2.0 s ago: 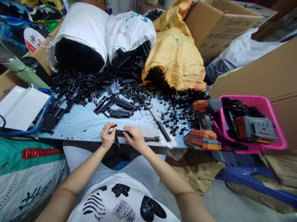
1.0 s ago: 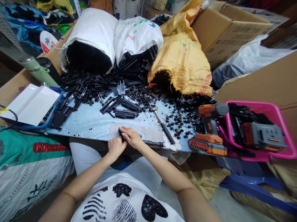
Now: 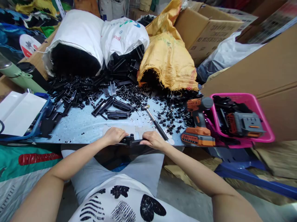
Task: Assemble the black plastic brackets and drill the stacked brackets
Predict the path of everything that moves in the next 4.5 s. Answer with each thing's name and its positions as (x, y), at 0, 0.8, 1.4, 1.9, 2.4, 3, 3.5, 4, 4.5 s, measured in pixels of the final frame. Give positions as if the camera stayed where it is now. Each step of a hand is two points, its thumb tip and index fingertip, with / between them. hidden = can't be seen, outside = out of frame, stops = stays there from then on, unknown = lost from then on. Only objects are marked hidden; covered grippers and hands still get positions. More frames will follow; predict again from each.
yellow woven sack: (168, 59) (168, 59) (168, 59) (168, 59) (168, 59) (168, 59) (168, 59) (173, 55) (178, 51)
black plastic bracket: (126, 139) (138, 173) (126, 117) (123, 119) stops
black plastic bracket: hidden hidden (125, 83) (127, 83) (133, 123) (129, 131) (127, 134) stops
long black plastic strip: (138, 142) (150, 176) hidden hidden hidden hidden hidden hidden hidden
left hand: (127, 134)/(124, 136) (133, 181)/(139, 162) (128, 118)/(128, 111) (91, 98)/(89, 97) (120, 123)/(119, 116) (124, 132)/(125, 123) (120, 137)/(115, 128) stops

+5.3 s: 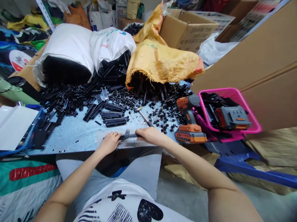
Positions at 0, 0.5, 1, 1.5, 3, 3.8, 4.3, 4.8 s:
black plastic bracket: (124, 136) (115, 140) (114, 140) (124, 138) (120, 136) (120, 137) (124, 139) (123, 139)
long black plastic strip: (137, 136) (132, 144) (130, 140) (138, 143) stops
left hand: (120, 140)/(122, 135) (128, 148)/(125, 135) (127, 145)/(124, 137) (134, 112)/(135, 112) (111, 139)/(110, 133) (116, 144)/(115, 147) (130, 145)/(129, 136) (131, 144)/(128, 136)
right hand: (138, 138)/(138, 134) (133, 145)/(134, 140) (133, 141)/(135, 138) (146, 130)/(145, 128) (133, 138)/(131, 139) (114, 141)/(110, 135) (133, 145)/(131, 136) (135, 143)/(130, 136)

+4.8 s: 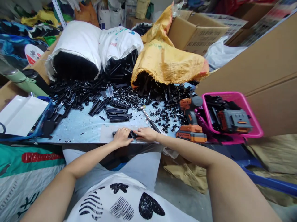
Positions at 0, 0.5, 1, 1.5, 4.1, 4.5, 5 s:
black plastic bracket: (125, 134) (125, 138) (126, 174) hidden (118, 121) stops
long black plastic strip: (138, 137) (136, 142) (136, 173) hidden hidden hidden hidden
left hand: (133, 139)/(131, 131) (126, 133)/(123, 137) (116, 161)/(121, 167) unknown
right hand: (137, 139)/(132, 132) (135, 143)/(140, 139) (146, 175)/(139, 167) (121, 149)/(122, 139) (126, 130)/(123, 121) (123, 134)/(123, 122) (139, 102)/(138, 100)

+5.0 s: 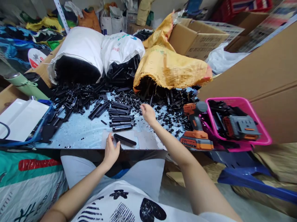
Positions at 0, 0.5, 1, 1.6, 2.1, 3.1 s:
black plastic bracket: (125, 140) (124, 134) (117, 138) (117, 140) (126, 141) (124, 140)
long black plastic strip: hidden hidden (133, 145) (131, 141) (144, 145) (144, 145)
left hand: (117, 141)/(112, 132) (125, 133)/(128, 130) (129, 144)/(129, 136) (130, 146)/(128, 137) (137, 110)/(138, 112) (114, 135)/(113, 137)
right hand: (141, 107)/(140, 105) (146, 106)/(143, 106) (134, 147)/(136, 144) (134, 142)/(136, 140) (149, 132)/(148, 130) (148, 123)/(148, 124)

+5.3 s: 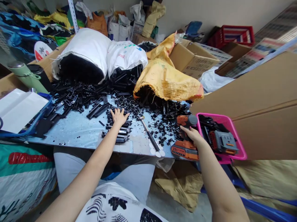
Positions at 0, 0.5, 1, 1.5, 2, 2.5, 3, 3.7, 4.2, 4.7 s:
orange and grey cordless drill: (187, 136) (187, 134) (157, 118) (127, 100) (125, 109) (122, 118) (115, 122) (133, 118) (146, 109) (145, 113)
left hand: (128, 113)/(123, 109) (133, 122)/(127, 114) (135, 125)/(128, 115) (135, 125)/(128, 115) (133, 136)/(125, 124) (131, 142)/(126, 128) (131, 141)/(126, 128) (120, 150)/(122, 135) (120, 147)/(120, 134) (120, 145)/(120, 132)
right hand: (180, 127)/(183, 128) (173, 126)/(177, 126) unknown

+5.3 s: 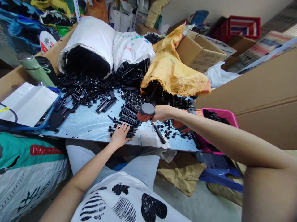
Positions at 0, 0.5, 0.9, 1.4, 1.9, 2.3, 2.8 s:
orange and grey cordless drill: (161, 116) (160, 122) (163, 127) (183, 129) (197, 130) (199, 129) (199, 132)
left hand: (131, 138)/(130, 126) (131, 138)/(130, 125) (130, 138)/(130, 126) (130, 137)/(130, 125) (133, 136)/(133, 135) (133, 136)/(133, 135) (126, 140)/(124, 140)
right hand: (155, 120)/(156, 120) (151, 127)/(150, 124) (151, 131)/(151, 127) unknown

